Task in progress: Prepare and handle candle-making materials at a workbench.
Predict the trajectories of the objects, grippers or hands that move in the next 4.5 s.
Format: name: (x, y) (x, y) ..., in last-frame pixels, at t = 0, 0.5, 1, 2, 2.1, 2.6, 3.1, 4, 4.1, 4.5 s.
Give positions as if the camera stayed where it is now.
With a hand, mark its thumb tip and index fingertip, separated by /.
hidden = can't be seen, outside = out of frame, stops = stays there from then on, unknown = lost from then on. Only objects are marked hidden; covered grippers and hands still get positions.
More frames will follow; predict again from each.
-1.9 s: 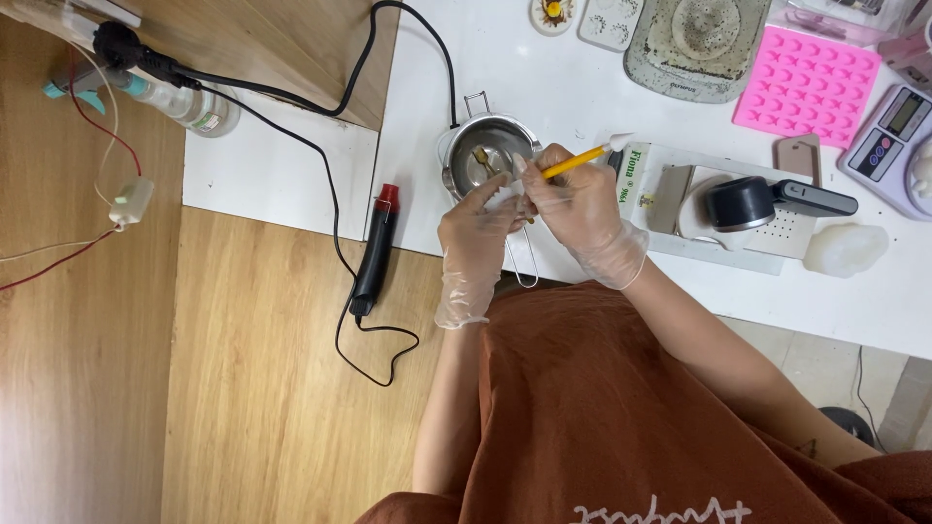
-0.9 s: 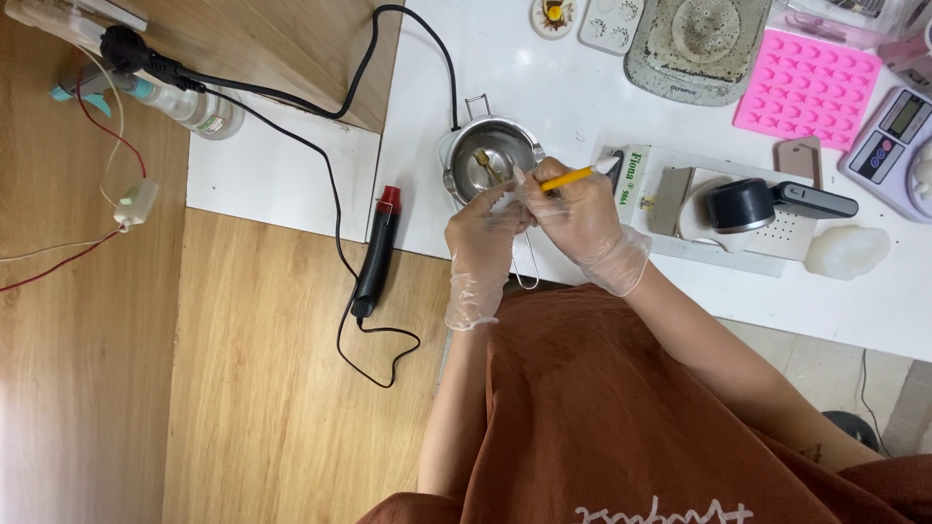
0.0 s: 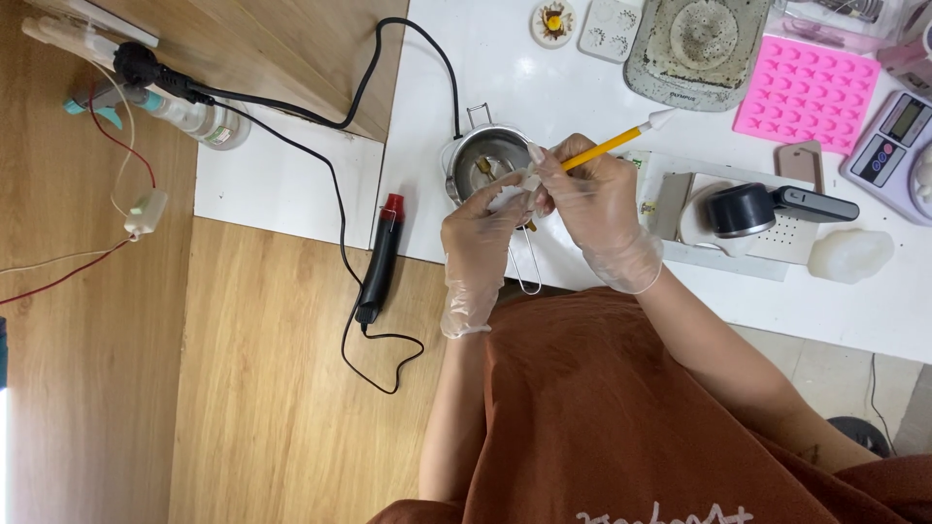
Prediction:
yellow sculpting tool with white tips: (593, 153) (589, 152) (590, 152) (580, 172) (592, 159) (597, 147) (555, 191) (575, 167) (572, 169) (566, 169)
left hand: (525, 197)/(519, 176) (528, 195)/(525, 175) (528, 194)/(527, 179) (525, 198)/(526, 184) (527, 201)/(520, 182) (515, 198)/(517, 185) (500, 196)/(494, 173) (503, 194)/(504, 184) stops
right hand: (537, 157)/(540, 172) (534, 158)/(534, 178) (539, 157)/(538, 175) (524, 178)/(534, 196) (531, 168)/(533, 189) (551, 140)/(553, 163) (520, 195)/(512, 183) (530, 175)/(533, 176) (529, 177)/(531, 181) (524, 178)/(526, 182)

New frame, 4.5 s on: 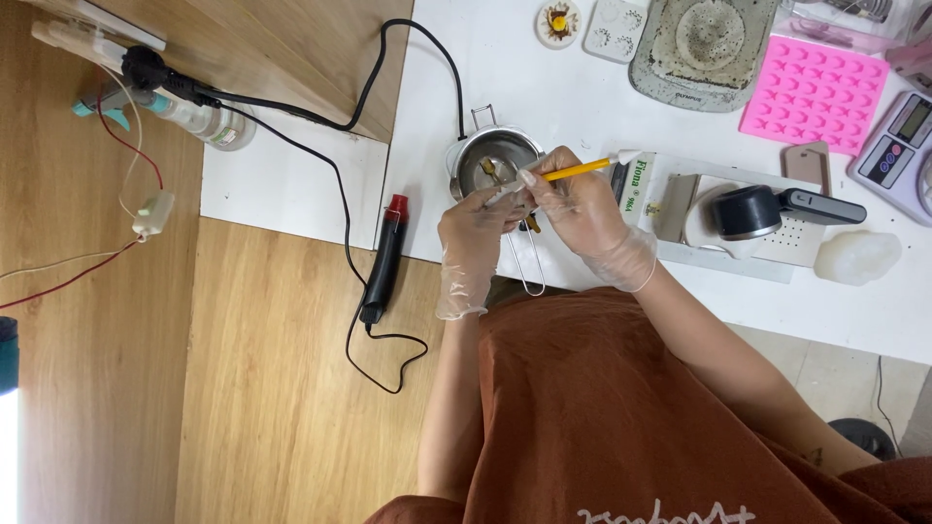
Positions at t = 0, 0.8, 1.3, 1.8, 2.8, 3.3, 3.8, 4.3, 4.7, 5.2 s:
yellow sculpting tool with white tips: (571, 170) (580, 173) (596, 166) (591, 166) (574, 155) (565, 160) (569, 159) (578, 147) stops
left hand: (510, 194)/(512, 187) (514, 194)/(515, 182) (518, 196)/(523, 188) (521, 200)/(522, 189) (533, 210)/(530, 209) (534, 214)/(530, 217) (534, 215)/(529, 205) (531, 212)/(523, 204) stops
right hand: (529, 179)/(531, 183) (532, 183)/(530, 178) (548, 181)/(545, 186) (543, 182)/(538, 185) (532, 180)/(536, 179) (527, 191)/(532, 182) (526, 185)/(533, 181) (531, 172)/(536, 179) (528, 169)/(538, 176) (524, 168)/(534, 179)

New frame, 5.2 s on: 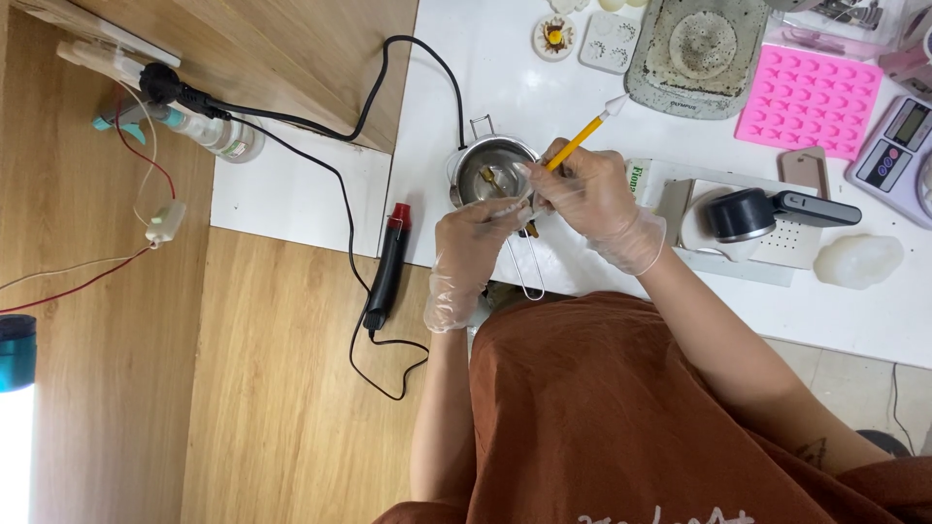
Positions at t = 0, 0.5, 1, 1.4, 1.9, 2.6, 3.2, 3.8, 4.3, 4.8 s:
yellow sculpting tool with white tips: (571, 147) (594, 139) (570, 162) (564, 174) (574, 172) (580, 177) (583, 184) (581, 187) (579, 191) (587, 180)
small white wax flower: (517, 205) (510, 208) (511, 204) (510, 203) (503, 203) (502, 189) (496, 182) stops
left hand: (525, 212)/(520, 201) (523, 211)/(519, 193) (521, 208)/(514, 196) (521, 206)/(514, 185) (514, 210)/(510, 189) (497, 191)/(497, 188) (501, 191)/(495, 178) (494, 195)/(496, 181) (490, 188)/(493, 176) (490, 187)/(494, 175)
right hand: (524, 170)/(534, 181) (547, 157)/(548, 165) (527, 177)/(530, 180) (523, 185)/(532, 178) (531, 184)/(528, 177) (534, 181)/(528, 181) (538, 185)/(528, 181) (538, 189)/(529, 183) stops

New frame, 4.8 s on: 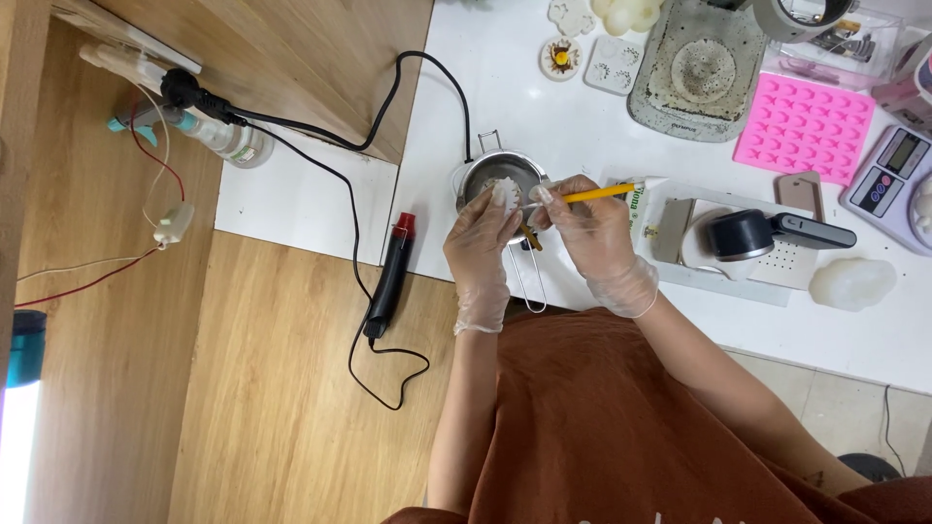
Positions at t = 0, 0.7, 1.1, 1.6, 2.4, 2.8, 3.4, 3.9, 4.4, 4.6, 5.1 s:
yellow sculpting tool with white tips: (590, 195) (584, 199) (581, 205) (580, 204) (575, 209) (577, 209) (575, 207) (577, 196) (590, 190) (589, 194) (582, 215)
left hand: (495, 200)/(499, 189) (504, 200)/(498, 189) (505, 197)/(501, 190) (500, 200)/(499, 190) (501, 201)/(500, 192) (500, 202)/(497, 194) (505, 200)/(500, 190) (508, 204)/(506, 197) (497, 203)/(491, 187) (501, 204)/(495, 186) (516, 210)/(502, 190)

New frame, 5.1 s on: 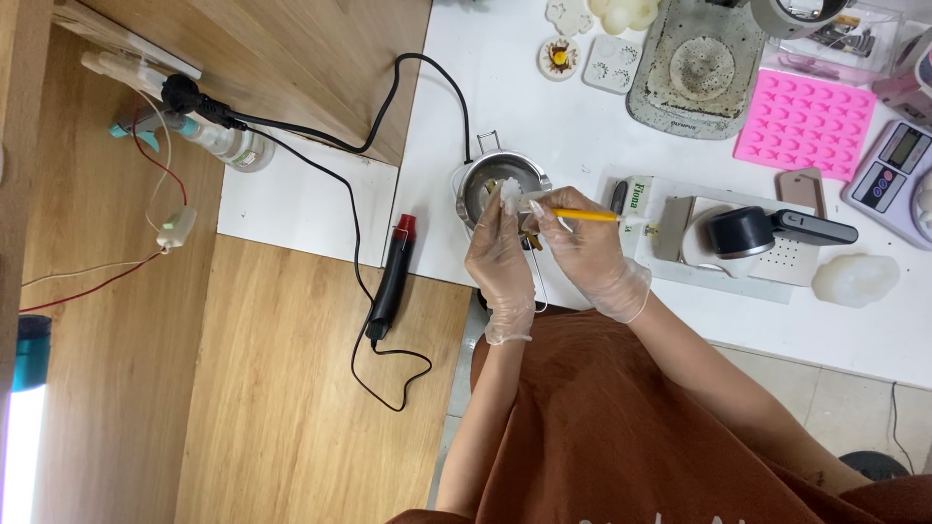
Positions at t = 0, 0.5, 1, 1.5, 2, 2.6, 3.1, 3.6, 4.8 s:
yellow sculpting tool with white tips: (580, 214) (606, 190) (609, 188) (619, 182) (612, 191) (590, 199) (585, 203) (582, 202) (623, 176)
small white wax flower: (511, 194) (514, 199) (522, 198) (526, 197) (521, 206) (517, 212) (519, 217) (523, 217) (533, 211)
left hand: (514, 209)/(499, 189) (515, 211)/(505, 196) (523, 214)/(516, 194) (528, 211)/(521, 190) (527, 221)/(514, 183) (519, 215)/(519, 204) (521, 218)/(522, 210) (520, 221)/(523, 212) (529, 216)/(525, 198)
right hand: (534, 210)/(530, 205) (563, 180)/(557, 188) (562, 181)/(558, 191) (568, 177)/(562, 187) (564, 183)/(558, 185) (548, 200)/(536, 198) (545, 205)/(540, 201) (540, 209)/(548, 210) (565, 185)/(563, 188)

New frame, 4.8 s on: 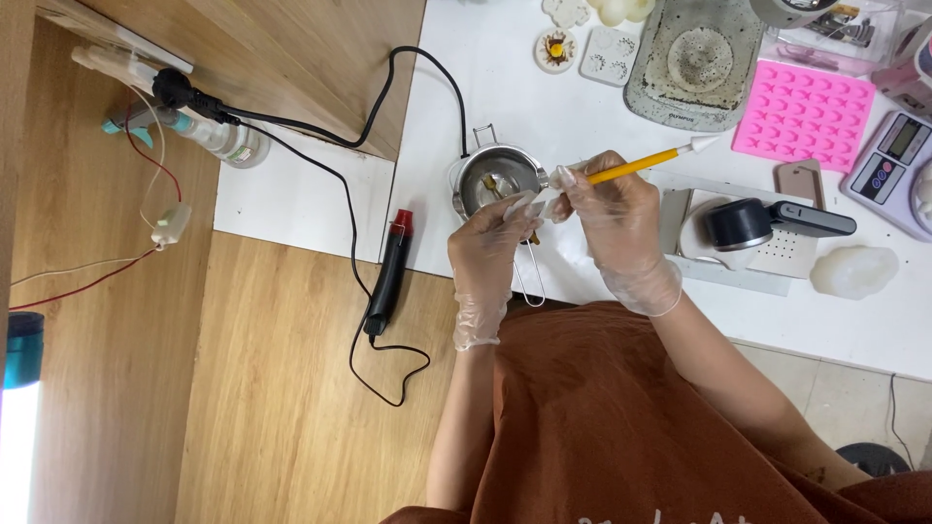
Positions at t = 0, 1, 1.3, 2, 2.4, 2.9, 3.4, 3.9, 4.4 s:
yellow sculpting tool with white tips: (623, 170) (603, 182) (599, 188) (596, 188) (601, 176) (592, 191) stops
small white wax flower: (533, 207) (527, 206) (526, 208) (524, 212) (521, 211) (512, 215) (514, 214) (518, 214) (524, 219)
left hand: (528, 212)/(524, 194) (525, 213)/(524, 197) (523, 215)/(522, 199) (517, 219)/(518, 206) (520, 215)/(518, 205) (514, 219)/(511, 206) (514, 216)/(515, 205) (518, 218)/(517, 210) (518, 222)/(518, 214)
right hand: (565, 180)/(562, 184) (554, 187)/(549, 194) (550, 195)/(545, 198) (547, 195)/(540, 205) (557, 176)/(550, 190) (546, 195)/(542, 198) (543, 196)/(539, 196) (550, 192)/(545, 193) (546, 200)/(541, 203)

